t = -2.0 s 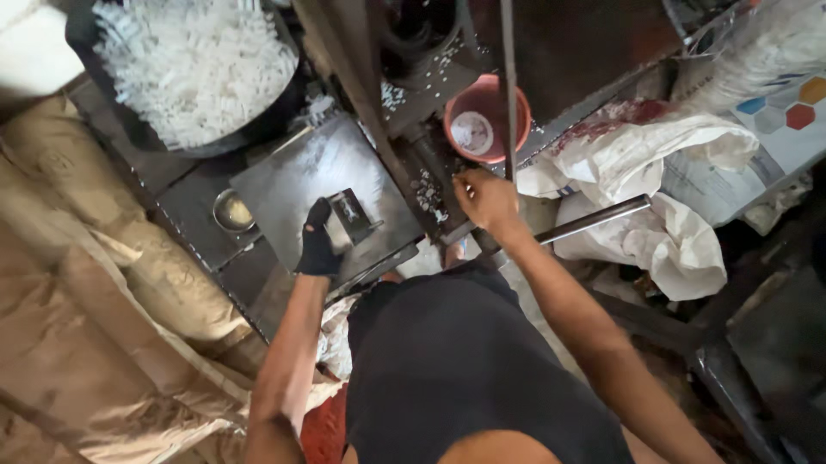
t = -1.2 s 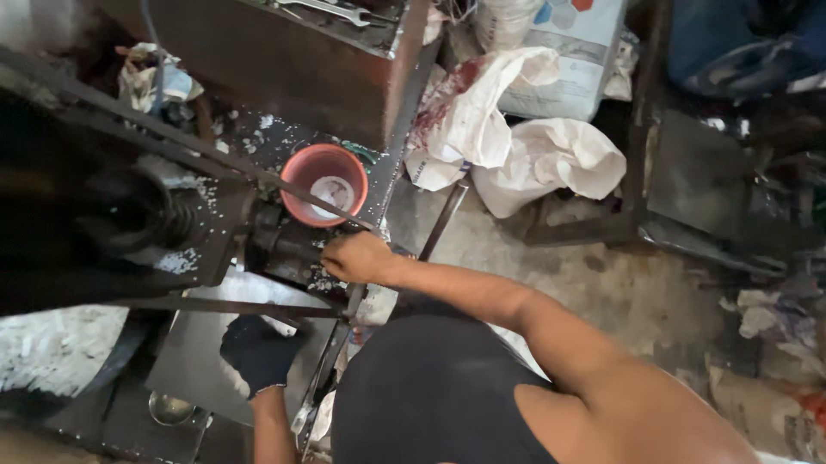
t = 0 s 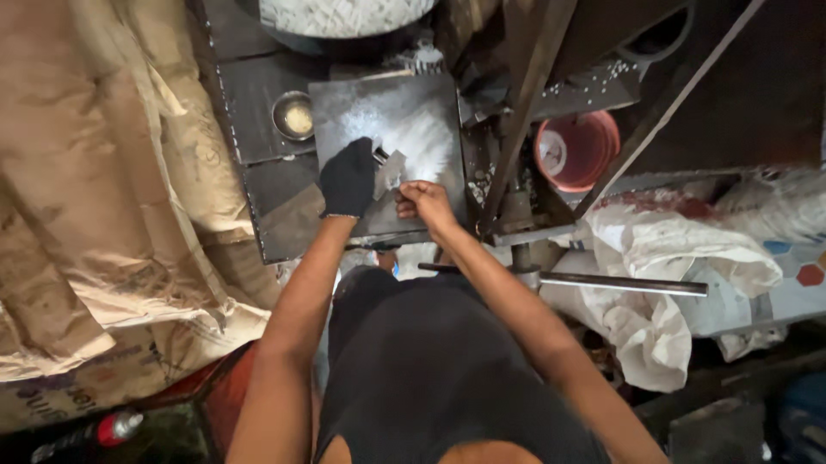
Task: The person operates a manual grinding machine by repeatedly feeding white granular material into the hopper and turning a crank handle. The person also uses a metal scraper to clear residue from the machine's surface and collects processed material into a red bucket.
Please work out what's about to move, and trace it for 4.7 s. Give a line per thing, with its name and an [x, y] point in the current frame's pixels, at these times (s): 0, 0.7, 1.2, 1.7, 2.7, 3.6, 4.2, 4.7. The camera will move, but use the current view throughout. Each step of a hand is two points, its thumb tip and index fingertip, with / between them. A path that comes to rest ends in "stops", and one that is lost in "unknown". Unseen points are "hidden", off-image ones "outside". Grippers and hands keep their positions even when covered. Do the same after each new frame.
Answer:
steel mold block with pins: [385, 170] [380, 170] [374, 174] [381, 178] [396, 182] [379, 164] [457, 97] [480, 88]
left hand: [365, 144]/[368, 145] [368, 205]/[342, 171] [392, 200]/[351, 172] [388, 205]/[371, 202] [432, 188]/[422, 172] [391, 188]/[359, 156] [461, 123]/[435, 87] [483, 109]/[466, 88]
right hand: [405, 188]/[399, 191] [438, 178]/[431, 184] [403, 165]/[372, 141] [418, 210]/[413, 194] [486, 220]/[482, 215] [434, 201]/[429, 194] [527, 178]/[533, 180] [525, 177]/[528, 188]

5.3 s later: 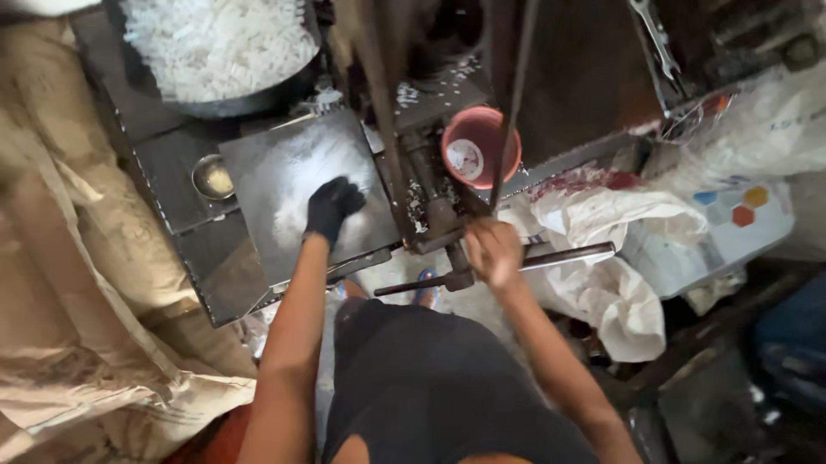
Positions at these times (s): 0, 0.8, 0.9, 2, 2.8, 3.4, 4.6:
steel T-bar crank handle: [461, 277] [478, 272] [476, 270] [529, 269] stops
left hand: [343, 185]/[346, 178] [405, 314]/[405, 306] [403, 323]/[400, 314] [433, 200]/[429, 191] [423, 194]/[430, 199] [425, 196]/[434, 202] [419, 185]/[426, 188]
right hand: [470, 234]/[473, 229] [568, 244]/[537, 237] [623, 219]/[595, 207] [697, 142]/[675, 146] outside outside outside

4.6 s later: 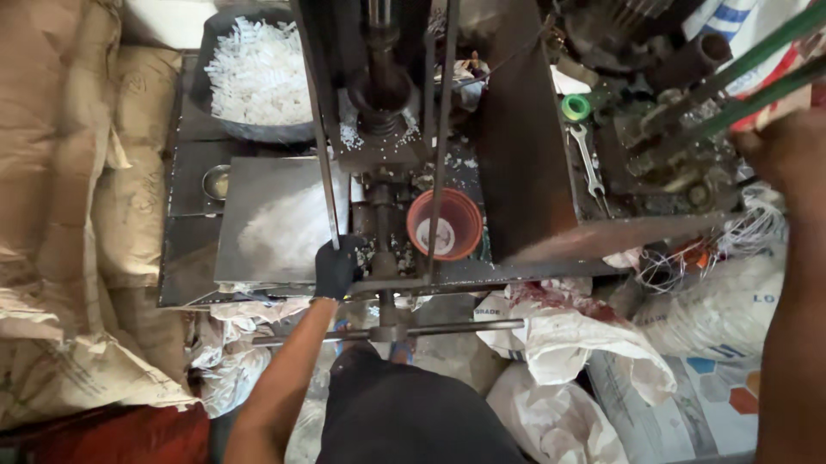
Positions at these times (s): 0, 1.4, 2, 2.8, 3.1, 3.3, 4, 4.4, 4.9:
small red bucket: [444, 224] [444, 224] [448, 233] [472, 258] [471, 260] [470, 268] [481, 260] [486, 255] [466, 253]
handful of white granules: [435, 236] [435, 236] [437, 241] [446, 247] [439, 267] hidden hidden hidden hidden
left hand: [351, 239]/[360, 245] [349, 243]/[356, 250] [348, 258]/[331, 241] [421, 278]/[447, 253] [446, 291]/[459, 260] [484, 314]/[496, 276] [538, 293]/[538, 281] [550, 286]/[547, 274] [529, 273]/[523, 254]

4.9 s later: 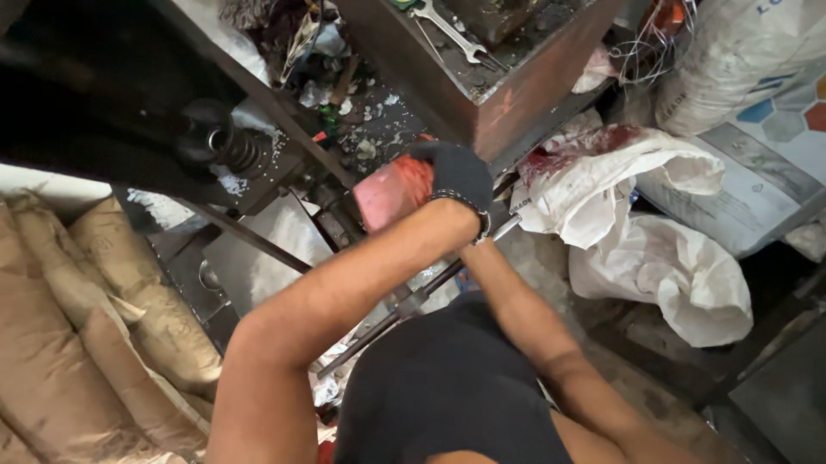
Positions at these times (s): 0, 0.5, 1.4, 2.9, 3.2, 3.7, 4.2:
small red bucket: [398, 193] [413, 186] [299, 270] [238, 295] [250, 291] [399, 261] [430, 168]
handful of white granules: hidden hidden [427, 164] hidden hidden [181, 121] [181, 121]
left hand: [467, 174]/[454, 159] [478, 185]/[461, 161] [303, 324]/[266, 309] [246, 350]/[219, 334] [249, 346]/[221, 333] [358, 319]/[347, 287] [351, 342]/[335, 325]
right hand: [444, 174]/[427, 183] [437, 170]/[420, 180] [452, 129]/[439, 130] [202, 23]/outside [217, 120]/[189, 66] [460, 228]/[451, 211] [464, 175]/[462, 167]

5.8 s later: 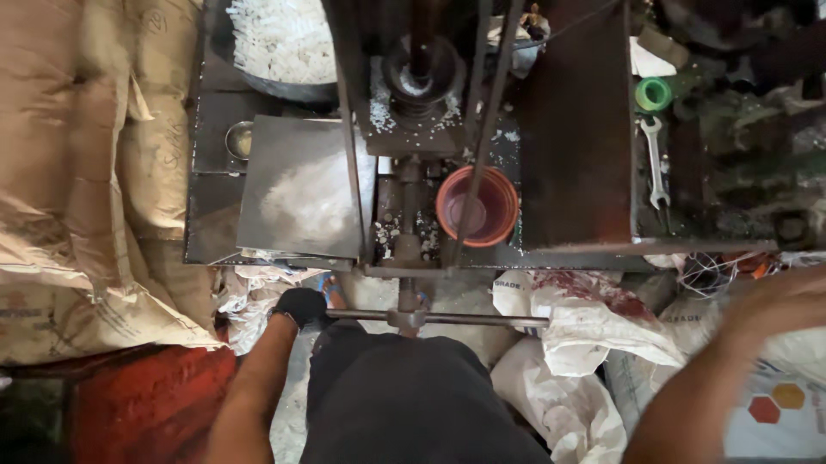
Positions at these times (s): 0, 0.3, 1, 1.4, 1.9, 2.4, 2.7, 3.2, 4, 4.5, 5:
steel mold block with pins: [385, 165] [385, 165] [385, 165] [385, 165] [385, 165] [380, 139] [377, 124] [288, 160] [287, 172] [296, 170] [293, 164]
left hand: [328, 315]/[316, 309] [326, 322]/[311, 308] [348, 309]/[340, 307] [312, 225]/[318, 225] [351, 211]/[356, 209] [418, 169]/[410, 153] [387, 149]/[373, 117] [295, 186]/[275, 166] [286, 242]/[285, 217] [363, 170]/[364, 151] [391, 153]/[387, 147]
right hand: [819, 252]/outside [570, 311]/[550, 306] [352, 343]/[348, 351] [290, 284]/[310, 274] [429, 185]/[429, 191] [465, 172]/[458, 174] [450, 170]/[455, 174] [331, 217]/[335, 218] [289, 215]/[327, 175] [409, 211]/[414, 209] [417, 215]/[423, 212]

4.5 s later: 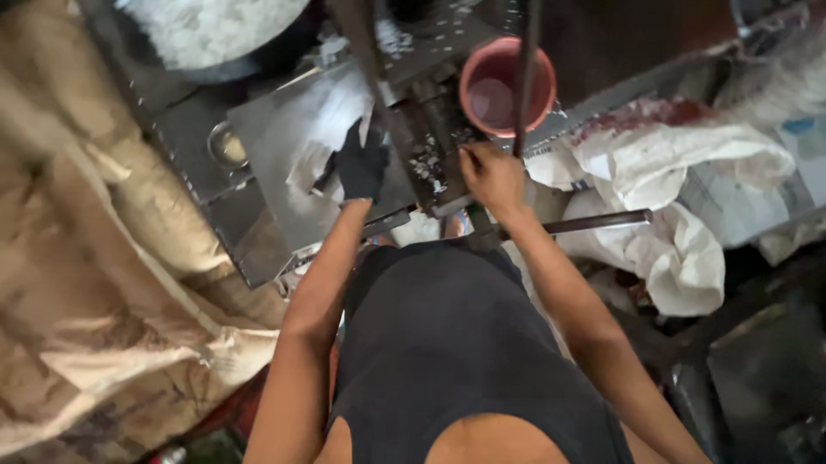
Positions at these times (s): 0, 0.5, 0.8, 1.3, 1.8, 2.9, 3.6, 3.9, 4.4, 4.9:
steel mold block with pins: [323, 174] [315, 170] [310, 168] [336, 176] [366, 161] [357, 174] [306, 167] stops
white molded plastic piece: hidden hidden hidden hidden hidden hidden [334, 170] [344, 175] [346, 180] [315, 94]
left hand: [378, 132]/[365, 111] [390, 96]/[379, 90] [330, 181]/[305, 135] [321, 157]/[336, 150] [382, 190]/[351, 127] [371, 189]/[362, 137] [294, 139]/[299, 139] [294, 142]/[298, 140] [298, 155]/[299, 144] [321, 201]/[289, 176]
right hand: [460, 151]/[463, 146] [466, 150]/[470, 143] [470, 145]/[468, 129] [470, 142]/[477, 144] [478, 142]/[486, 150] [469, 144]/[477, 149] [333, 169]/[342, 179] [349, 177]/[349, 182] [358, 186]/[358, 193] [330, 106]/[330, 113]

